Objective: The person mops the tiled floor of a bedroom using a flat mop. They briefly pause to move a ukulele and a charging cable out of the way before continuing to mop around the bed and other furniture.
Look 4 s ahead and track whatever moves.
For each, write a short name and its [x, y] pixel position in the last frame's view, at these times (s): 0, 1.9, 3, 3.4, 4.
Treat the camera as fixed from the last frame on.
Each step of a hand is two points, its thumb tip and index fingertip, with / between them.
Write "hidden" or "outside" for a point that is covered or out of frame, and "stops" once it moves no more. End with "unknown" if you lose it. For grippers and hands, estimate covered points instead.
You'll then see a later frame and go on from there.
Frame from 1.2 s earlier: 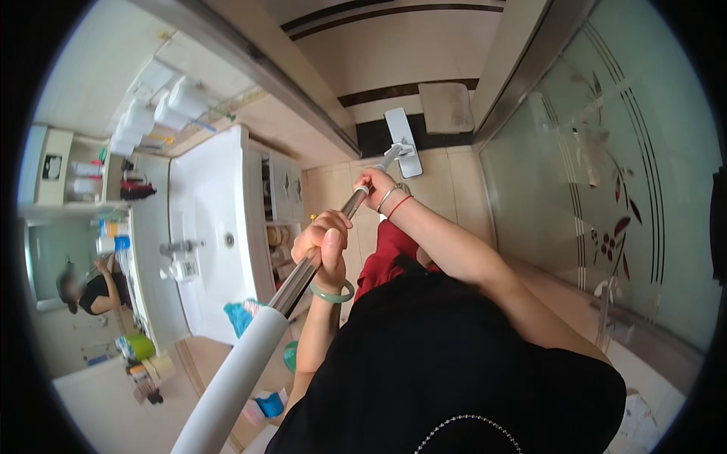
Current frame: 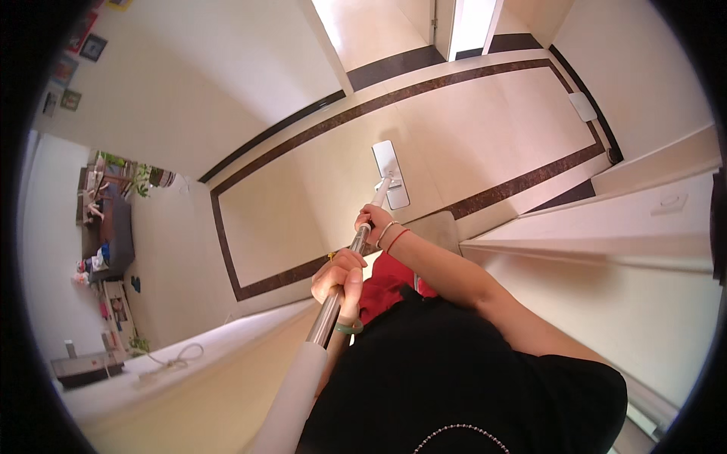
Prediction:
white flat mop with metal pole: [359, 241] outside outside outside outside
left hand: [358, 268]/[349, 285] outside outside outside outside
right hand: [359, 208]/[365, 210] outside outside outside outside

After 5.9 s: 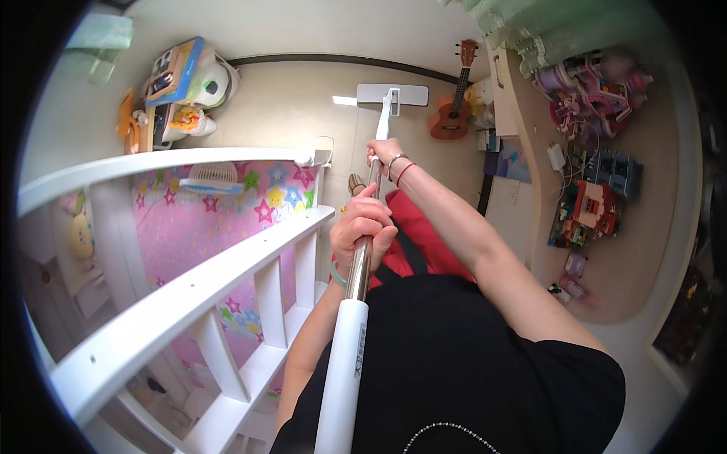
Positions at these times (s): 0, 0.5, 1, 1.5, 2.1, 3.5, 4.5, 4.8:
white flat mop with metal pole: [374, 177] [409, 106] [427, 90] [401, 102] [356, 129] [353, 146] [397, 106] [348, 146]
left hand: [402, 229]/[383, 232] [435, 109]/[424, 116] [450, 78]/[441, 88] [416, 91]/[408, 104] [367, 117]/[359, 135] [369, 137]/[360, 154] [416, 91]/[406, 105] [361, 133]/[353, 153]
right hand: [367, 144]/[367, 148] [398, 99]/[402, 102] [415, 87]/[419, 90] [396, 94]/[400, 99] [354, 119]/[355, 122] [346, 137]/[349, 139] [391, 101]/[392, 104] [347, 133]/[347, 137]

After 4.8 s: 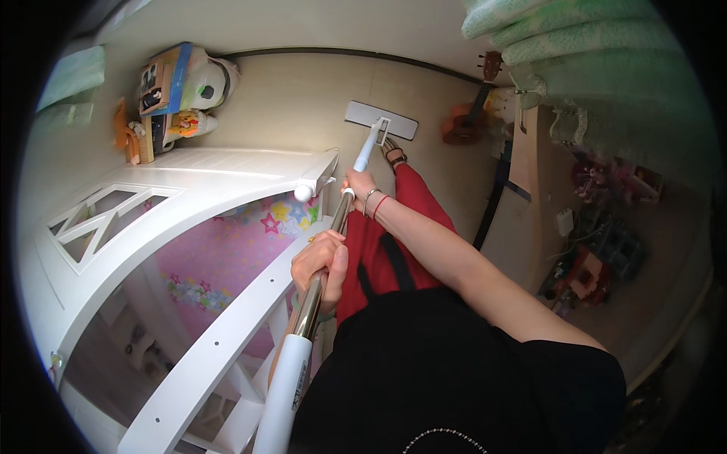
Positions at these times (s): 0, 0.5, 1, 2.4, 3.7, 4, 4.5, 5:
white flat mop with metal pole: [342, 212] [346, 189] [353, 177] [286, 191] [370, 275] [392, 225] [397, 203] [364, 261]
left hand: [346, 246]/[337, 269] [337, 235]/[332, 254] [328, 212]/[325, 233] [220, 218]/[234, 230] [374, 363]/[373, 372] [402, 325]/[401, 335] [408, 282]/[404, 296] [369, 341]/[372, 341]
right hand: [347, 170]/[347, 175] [336, 146]/[337, 151] [329, 140]/[330, 144] [250, 173]/[250, 177] [358, 273]/[361, 275] [380, 219]/[382, 223] [390, 189]/[392, 194] [367, 245]/[367, 249]

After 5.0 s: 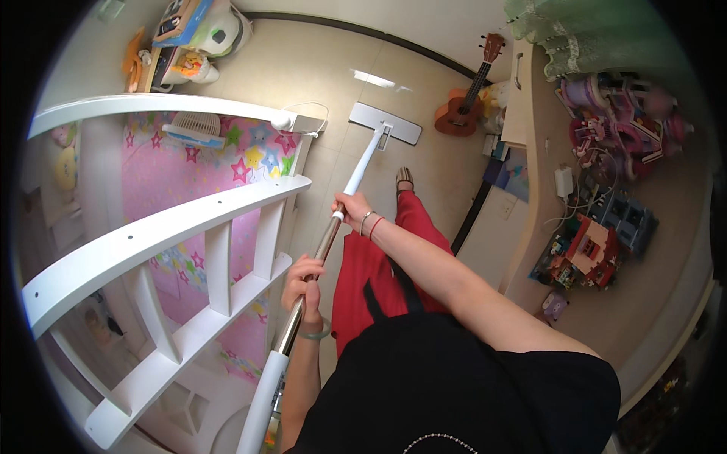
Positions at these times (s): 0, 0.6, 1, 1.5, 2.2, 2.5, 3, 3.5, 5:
white flat mop with metal pole: [329, 234] [355, 191] [371, 156] [334, 226] [348, 212] stops
brown wooden ukulele: [465, 107] [465, 107] [465, 107] [465, 107] [465, 107] [469, 103] [466, 105] [477, 91] [478, 80]
left hand: [312, 282]/[316, 286] [350, 219]/[360, 219] [378, 152]/[386, 158] [308, 281]/[317, 270] [438, 95]/[448, 97] [478, 55]/[481, 56] [483, 50]/[485, 46] [492, 64]/[494, 55] [480, 64]/[483, 58]
right hand: [335, 195]/[335, 200] [364, 147]/[364, 151] [384, 110]/[383, 114] [333, 203]/[339, 203] [383, 186]/[382, 196] [487, 78]/[484, 78] [478, 59]/[484, 65] [505, 69]/[505, 73] [516, 72]/[519, 77]

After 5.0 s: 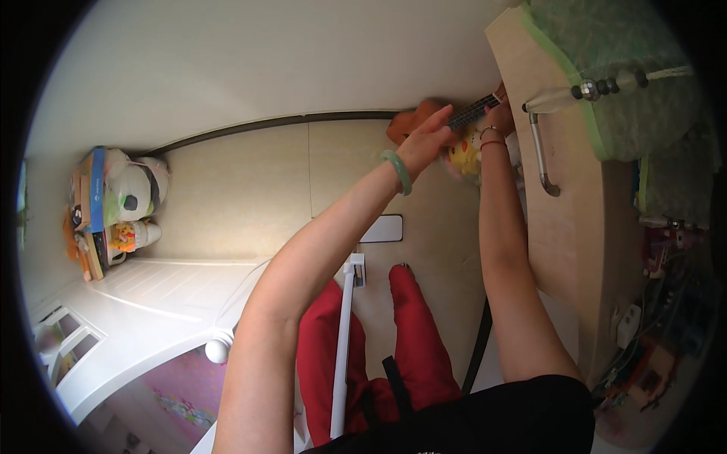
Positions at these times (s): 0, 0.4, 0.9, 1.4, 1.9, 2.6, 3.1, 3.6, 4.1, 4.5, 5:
white flat mop with metal pole: [341, 369] [341, 369] [341, 369] [341, 369] [341, 369] [350, 308] [357, 417] [366, 388] [388, 420] [410, 423] [391, 372]
brown wooden ukulele: [445, 123] [448, 124] [433, 137] stops
left hand: [449, 129]/[448, 108] [445, 122]/[446, 109] [435, 131]/[437, 124] [326, 300]/[357, 273] unknown
right hand: [493, 93]/[497, 97] [496, 98]/[500, 95] [480, 135]/[467, 130] [434, 270]/[397, 264] [389, 372]/[380, 370] [343, 397]/[340, 399] [346, 400]/[342, 404] [360, 405]/[354, 412] [381, 432]/[381, 433] [407, 432]/[404, 440] [483, 323]/[474, 320]

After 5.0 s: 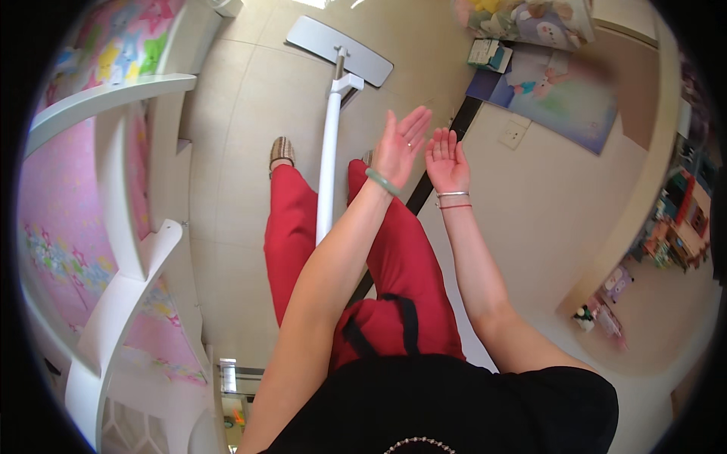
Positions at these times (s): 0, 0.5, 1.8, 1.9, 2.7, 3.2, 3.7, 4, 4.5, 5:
white charging cable: [436, 115] [436, 115] [428, 125] [428, 122] [626, 209] [596, 296] [594, 277] stops
left hand: [388, 111]/[423, 108] [396, 104]/[414, 110] [394, 110]/[389, 122] [395, 109]/[392, 121] [608, 247]/[600, 188] [594, 299]/[593, 283] [595, 272]/[604, 249] [597, 265]/[604, 244] [640, 274]/[622, 261] unknown
right hand: [461, 142]/[452, 133] [438, 133]/[434, 127] [439, 126]/[433, 124] [445, 129]/[437, 124] [586, 279]/[583, 262] [572, 323]/[570, 312] [561, 302]/[570, 291] [558, 316]/[553, 302] [586, 337]/[580, 314] [585, 300]/[571, 266]

